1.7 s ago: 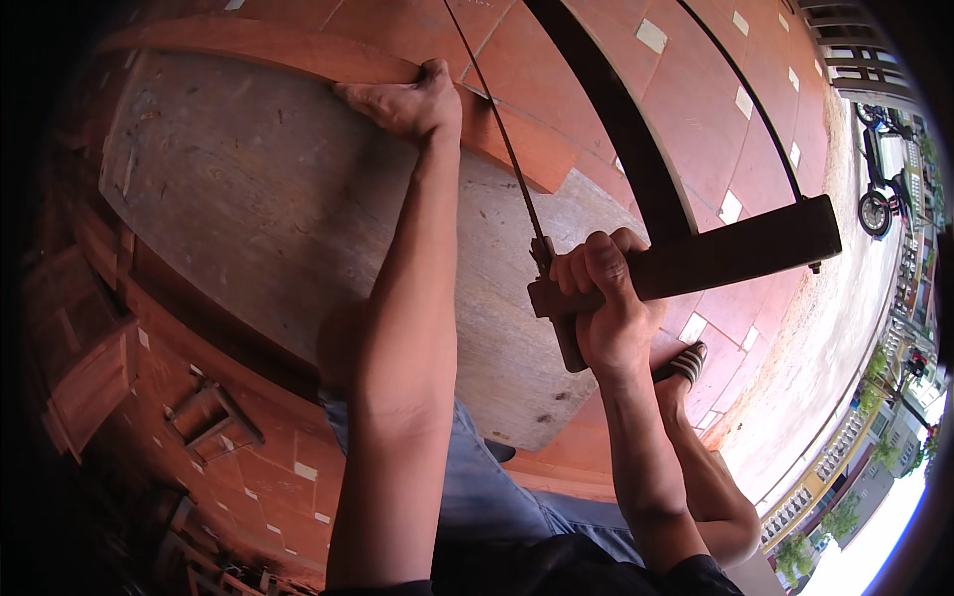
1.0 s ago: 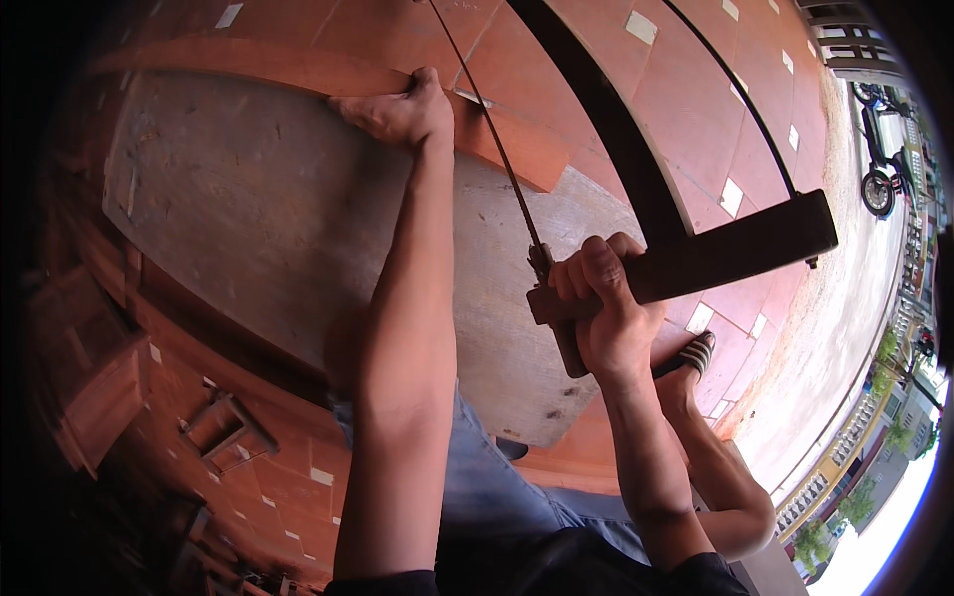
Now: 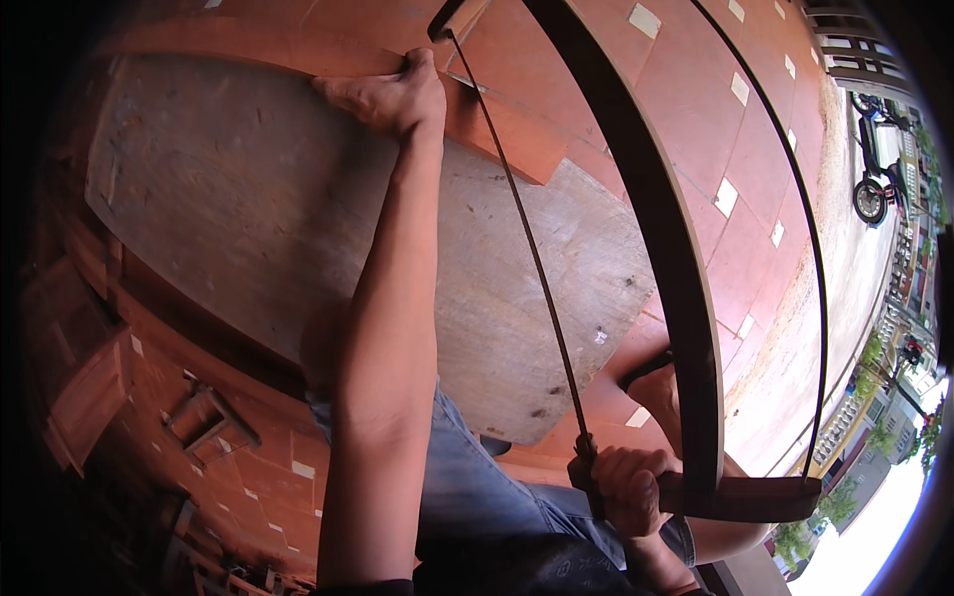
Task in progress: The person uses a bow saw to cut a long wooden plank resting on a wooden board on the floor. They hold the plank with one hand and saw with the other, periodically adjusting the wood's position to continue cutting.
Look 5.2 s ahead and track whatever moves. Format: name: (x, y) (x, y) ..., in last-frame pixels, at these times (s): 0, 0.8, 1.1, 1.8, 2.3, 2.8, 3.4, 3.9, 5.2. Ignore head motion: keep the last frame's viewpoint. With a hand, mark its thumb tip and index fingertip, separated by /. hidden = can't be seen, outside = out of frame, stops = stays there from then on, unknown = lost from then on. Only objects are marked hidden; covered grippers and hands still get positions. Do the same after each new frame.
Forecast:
wooden bow saw: (641, 171) (621, 139) (630, 151) (633, 162) (607, 98) (624, 138) (629, 168) (533, 26) (537, 3)
long reddish wooden plank: (268, 45) (272, 45) (265, 44) (262, 44) (277, 38) (270, 44) (270, 47) (259, 39) (212, 13)
left hand: (413, 59)/(335, 63) (417, 47)/(338, 58) (411, 59)/(335, 69) (413, 54)/(331, 66) (419, 58)/(342, 67) (418, 49)/(332, 62) (415, 57)/(333, 65) (424, 57)/(337, 74) (441, 57)/(351, 71)
right hand: (648, 476)/(638, 491) (586, 242)/(590, 285) (612, 320)/(614, 359) (620, 362)/(621, 393) (566, 185)/(569, 227) (594, 271)/(595, 310) (620, 368)/(616, 397) (545, 169)/(555, 219) (638, 141)/(635, 132)

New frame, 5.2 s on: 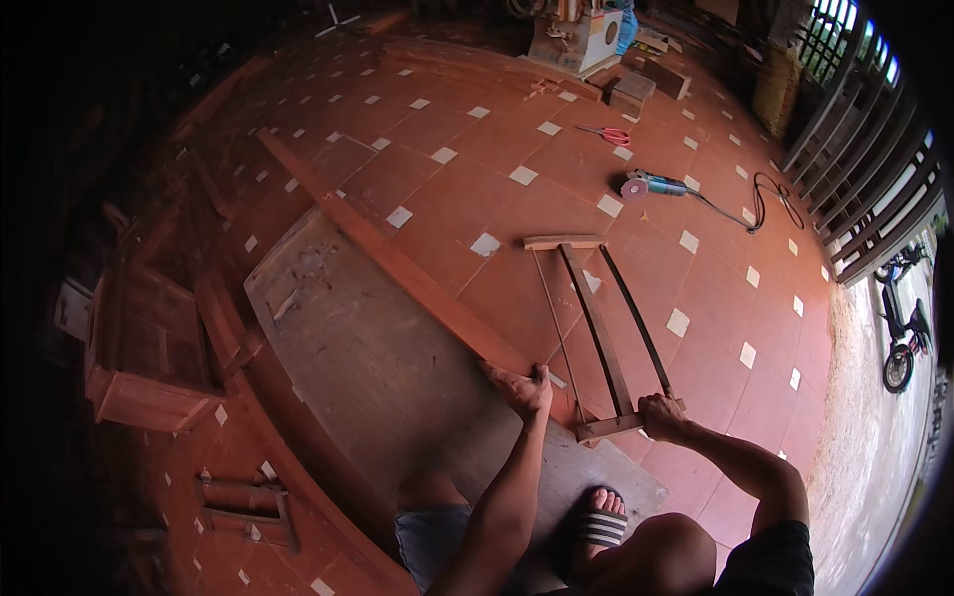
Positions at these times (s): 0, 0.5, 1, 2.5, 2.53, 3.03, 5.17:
wooden bow saw: (596, 328) (580, 282) (570, 289) stops
long reddish wooden plank: (402, 268) (419, 285) (405, 288) (375, 352) (374, 348) (340, 372) (366, 257)
left hand: (536, 365)/(483, 360) (530, 366)/(478, 365) (505, 366)/(469, 368) (420, 456)/(384, 450) (414, 460)/(376, 453) (309, 512)/(287, 492) (274, 501)/(241, 490)
right hand: (648, 421)/(646, 415) (629, 357)/(623, 354) (548, 433)/(559, 401) (522, 451)/(527, 436) (524, 448)/(528, 433) (531, 383)/(533, 371) (348, 305)/(348, 304)

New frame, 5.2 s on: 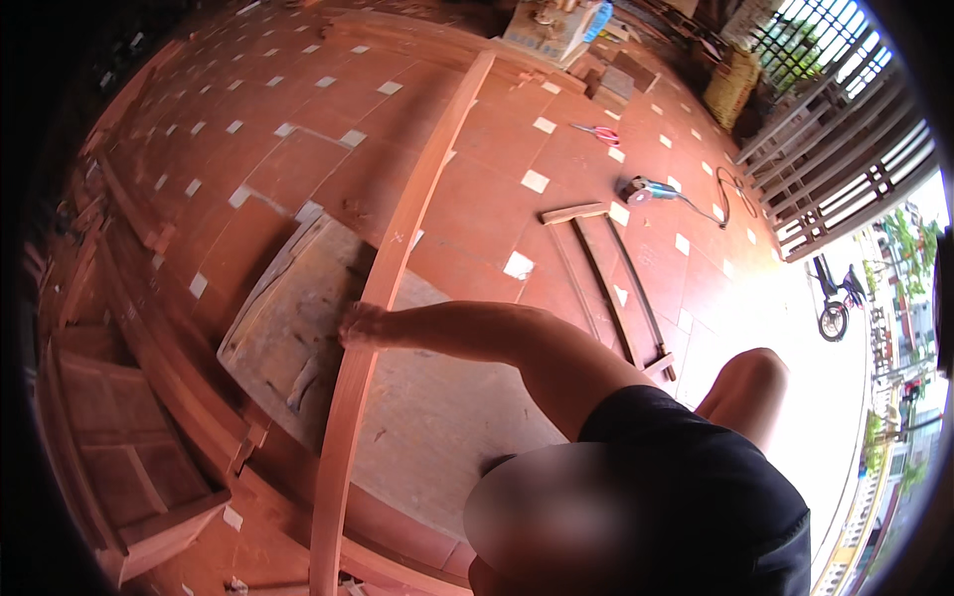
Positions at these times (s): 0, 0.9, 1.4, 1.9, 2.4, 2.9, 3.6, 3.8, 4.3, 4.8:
wooden bow saw: (608, 295) (608, 295) (608, 295) (608, 295) (608, 295) (608, 295) (577, 291) (616, 289) (642, 294) (650, 242)
long reddish wooden plank: (376, 298) (503, 280) (516, 263) (549, 241) (589, 243) (592, 230) (592, 230) (592, 230) (558, 232) (579, 219)
left hand: outside (401, 539)/(360, 538) (415, 448)/(382, 450) (425, 423)/(392, 405) (411, 440)/(381, 425) (367, 521)/(330, 484) (356, 383)/(344, 351) (405, 344)/(394, 316) (485, 288)/(465, 256) (489, 282)/(480, 253)
right hand: (329, 349)/(331, 349) (495, 247)/(496, 248) (568, 199)/(556, 186) (710, 357)/(708, 337) (684, 392)/(683, 378) (622, 379)/(616, 365) (622, 371)/(618, 365) (646, 363)/(645, 356) (630, 404)/(637, 409) (621, 372)/(618, 388)

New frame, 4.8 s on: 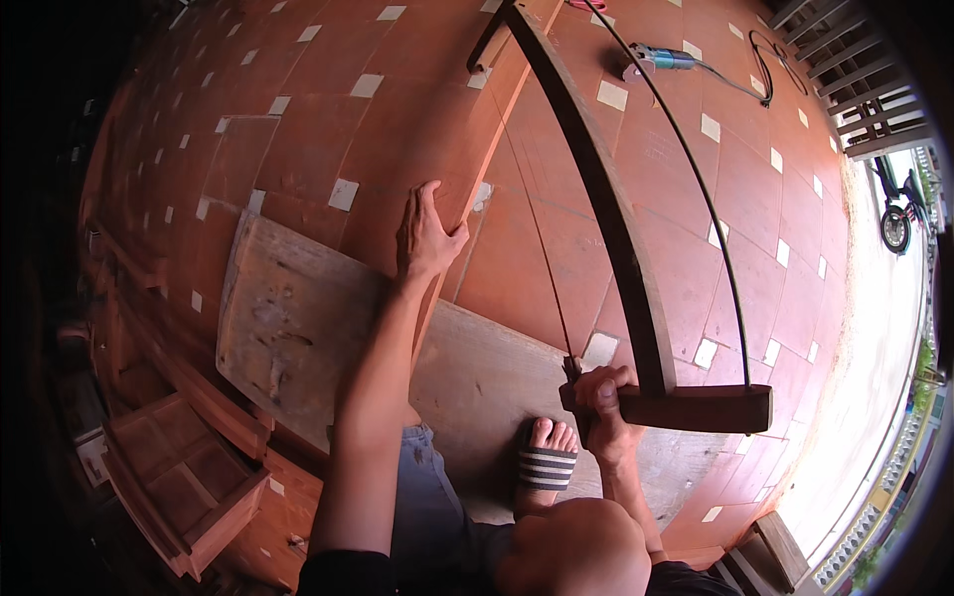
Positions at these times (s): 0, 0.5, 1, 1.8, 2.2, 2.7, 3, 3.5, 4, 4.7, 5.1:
wooden bow saw: (608, 201) (519, 172) (508, 184) (519, 189) (515, 188) (525, 196) (506, 171) (519, 198) (523, 185) (508, 167) (515, 205)
long reddish wooden plank: (470, 164) (454, 138) (460, 147) (470, 141) (463, 145) (459, 149) (444, 152) (451, 165) (458, 166) (456, 165) (450, 172)
left hand: (458, 222)/(436, 190) (459, 230)/(445, 193) (455, 231)/(440, 197) (454, 228)/(441, 201) (457, 229)/(441, 202) (455, 228)/(442, 199) (459, 226)/(437, 192) (460, 230)/(437, 199) (458, 229)/(431, 206) (460, 225)/(434, 200) (457, 234)/(431, 213)
right hand: (597, 381)/(598, 396) (542, 338)/(543, 350) (532, 354)/(541, 365) (523, 336)/(528, 346) (526, 337)/(527, 353) (549, 387)/(562, 397) (499, 273)/(506, 295) (569, 405)/(576, 419) (510, 272)/(516, 303) (490, 241)/(498, 270) (564, 386)/(569, 404)

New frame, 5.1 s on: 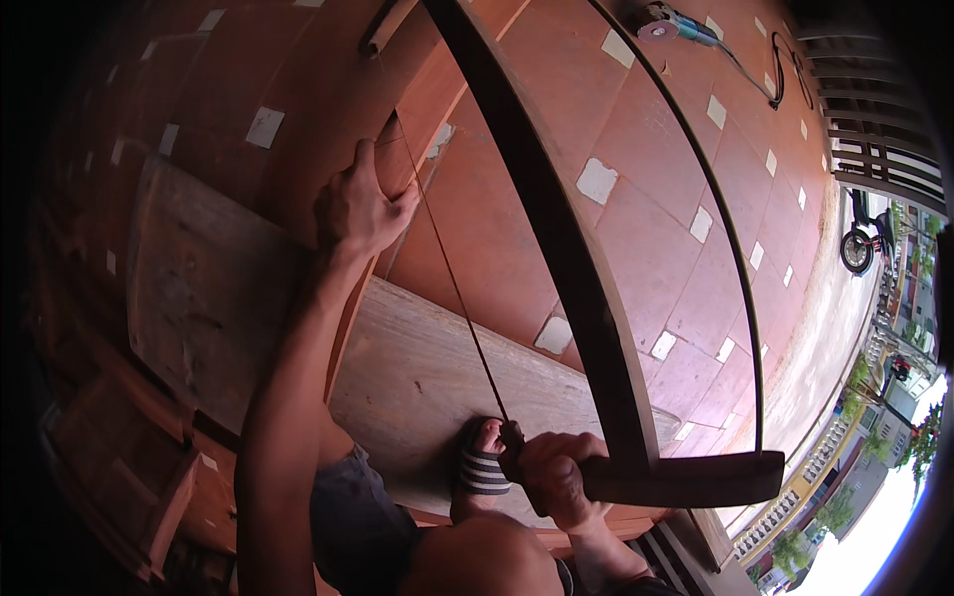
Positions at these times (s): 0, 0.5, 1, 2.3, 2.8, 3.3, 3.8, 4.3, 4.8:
wooden bow saw: (549, 216) (538, 201) (516, 118) (527, 116) (556, 234) (539, 210) (519, 102) (517, 141) (564, 200)
long reddish wooden plank: (422, 119) (420, 113) (425, 112) (438, 105) (415, 119) (415, 114) (428, 115) (417, 112) (427, 107)
right hand: (548, 446)/(546, 456) (527, 388)/(525, 404) (469, 209)/(468, 255) (483, 216)/(483, 259) (558, 473)/(555, 479) (524, 386)/(525, 402) (472, 179)/(471, 219) (521, 327)/(522, 354) (562, 465)/(561, 473)

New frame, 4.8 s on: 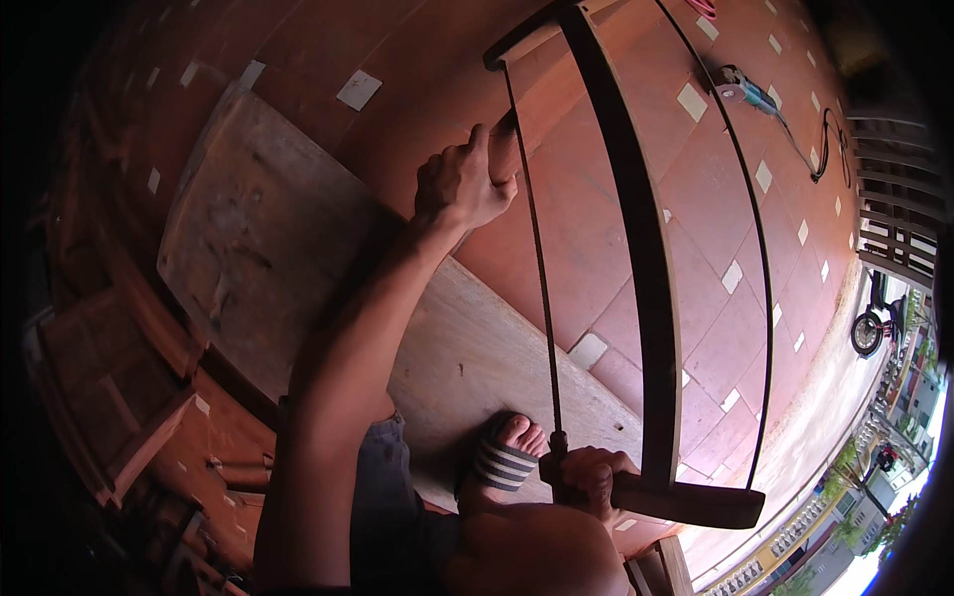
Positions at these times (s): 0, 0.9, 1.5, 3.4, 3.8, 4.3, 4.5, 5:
wooden bow saw: (641, 223) (855, 225) (713, 330) (756, 266) (759, 212) (808, 248) (858, 294) (765, 306)
long reddish wooden plank: (529, 116) (523, 123) (549, 220) (549, 220) (549, 220) (554, 108) (553, 110) (531, 152)
left hand: (502, 181)/(478, 146) (506, 176)/(470, 138) outside outside (438, 582)/(440, 535) (352, 396)/(327, 346) (358, 392)/(337, 337) (363, 395)/(349, 360)
right hand: (600, 454)/(593, 465) (758, 472)/(738, 459) (659, 430)/(668, 440) (754, 128)/(754, 125) (755, 156)/(758, 158) (814, 171)/(812, 185) (896, 291)/(884, 302) (789, 418)/(774, 435)

